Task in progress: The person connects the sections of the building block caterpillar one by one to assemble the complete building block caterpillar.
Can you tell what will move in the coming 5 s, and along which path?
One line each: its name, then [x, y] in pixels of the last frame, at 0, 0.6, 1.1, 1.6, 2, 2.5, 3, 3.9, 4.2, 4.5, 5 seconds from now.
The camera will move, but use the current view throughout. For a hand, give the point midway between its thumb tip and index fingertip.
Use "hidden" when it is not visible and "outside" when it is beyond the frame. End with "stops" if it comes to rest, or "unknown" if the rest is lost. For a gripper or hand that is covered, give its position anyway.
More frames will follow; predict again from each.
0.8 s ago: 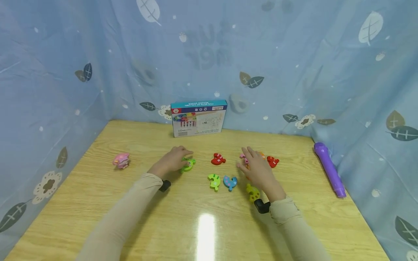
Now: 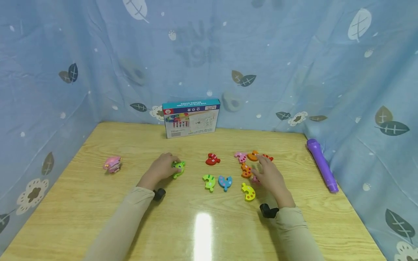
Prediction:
green caterpillar head block: [179, 169] [173, 172] stops
red caterpillar block: [268, 158] [268, 158] [265, 157] [258, 155] [203, 169] [170, 184] [170, 184] [174, 184] stops
left hand: [181, 167] [174, 171] stops
right hand: [256, 164] [269, 165] [264, 156] [256, 155] [203, 169] [171, 183] [171, 183] [217, 164] [233, 163] [247, 161] [254, 167]

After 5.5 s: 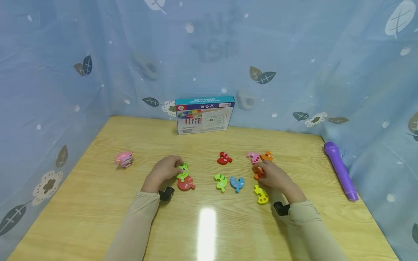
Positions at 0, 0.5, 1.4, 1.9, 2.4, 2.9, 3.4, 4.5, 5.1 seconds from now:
orange spotted caterpillar block: [259, 173] [218, 178] [193, 187] stops
pink spotted caterpillar block: [254, 157] [254, 157] [254, 157] [254, 157] [254, 157] [254, 157] [254, 157] [254, 156] [230, 155]
right hand: [258, 174] [215, 180] [193, 190] [213, 179] [239, 174] [265, 173] [275, 171] [255, 159] [229, 159]

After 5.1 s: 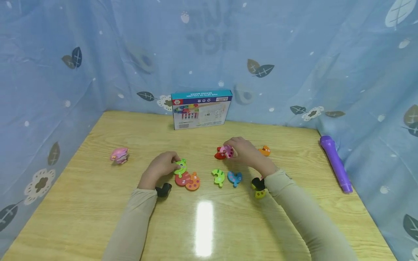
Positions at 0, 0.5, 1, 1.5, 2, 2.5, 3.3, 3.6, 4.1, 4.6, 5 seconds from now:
pink spotted caterpillar block: [227, 151] [198, 169] [197, 173] stops
green striped caterpillar block: [219, 176] [219, 176] [219, 176] [219, 176] [219, 176] [217, 177] [211, 170] [201, 164] [197, 163] [198, 163] [202, 164]
right hand: [227, 154] [196, 171] [196, 175] [201, 169] [218, 167] [214, 181] [211, 173] [201, 167] [198, 166] [199, 169] [211, 155]

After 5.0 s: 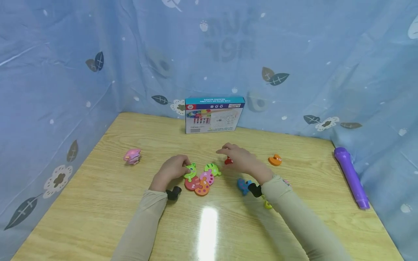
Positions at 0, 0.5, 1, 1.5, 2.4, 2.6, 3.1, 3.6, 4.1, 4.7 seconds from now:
blue caterpillar block: [244, 186] [244, 186] [244, 186] [238, 180] [220, 174] stops
yellow spotted caterpillar block: [268, 204] [268, 204] [268, 204] [268, 204] [268, 204] [268, 204] [268, 204] [268, 204] [274, 196] [260, 187]
right hand: [222, 160] [245, 167] [244, 184] [238, 182] [219, 173] [221, 174] [225, 172] [262, 171] [267, 193] [254, 189]

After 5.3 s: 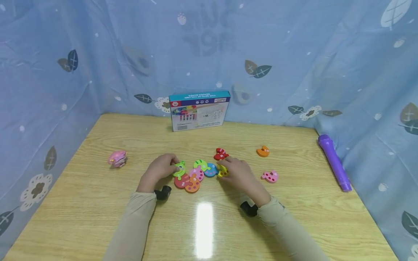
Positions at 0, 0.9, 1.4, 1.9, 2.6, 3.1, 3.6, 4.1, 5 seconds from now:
red striped caterpillar block: [221, 154] [221, 154] [221, 154] [218, 152] [220, 158] [223, 164] stops
right hand: [220, 173] [218, 173] [222, 155] [217, 157] [219, 160] [222, 166] [222, 165] [260, 160] [269, 178]

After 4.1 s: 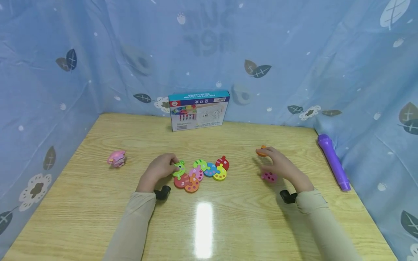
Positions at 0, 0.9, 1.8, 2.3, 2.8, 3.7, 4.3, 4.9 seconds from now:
pink spotted caterpillar block: [269, 176] [268, 176] [261, 173] [248, 166] [236, 154] [223, 156] stops
right hand: [260, 160] [269, 178] [260, 175] [249, 169] [235, 156] [224, 159] [237, 152] [261, 153]

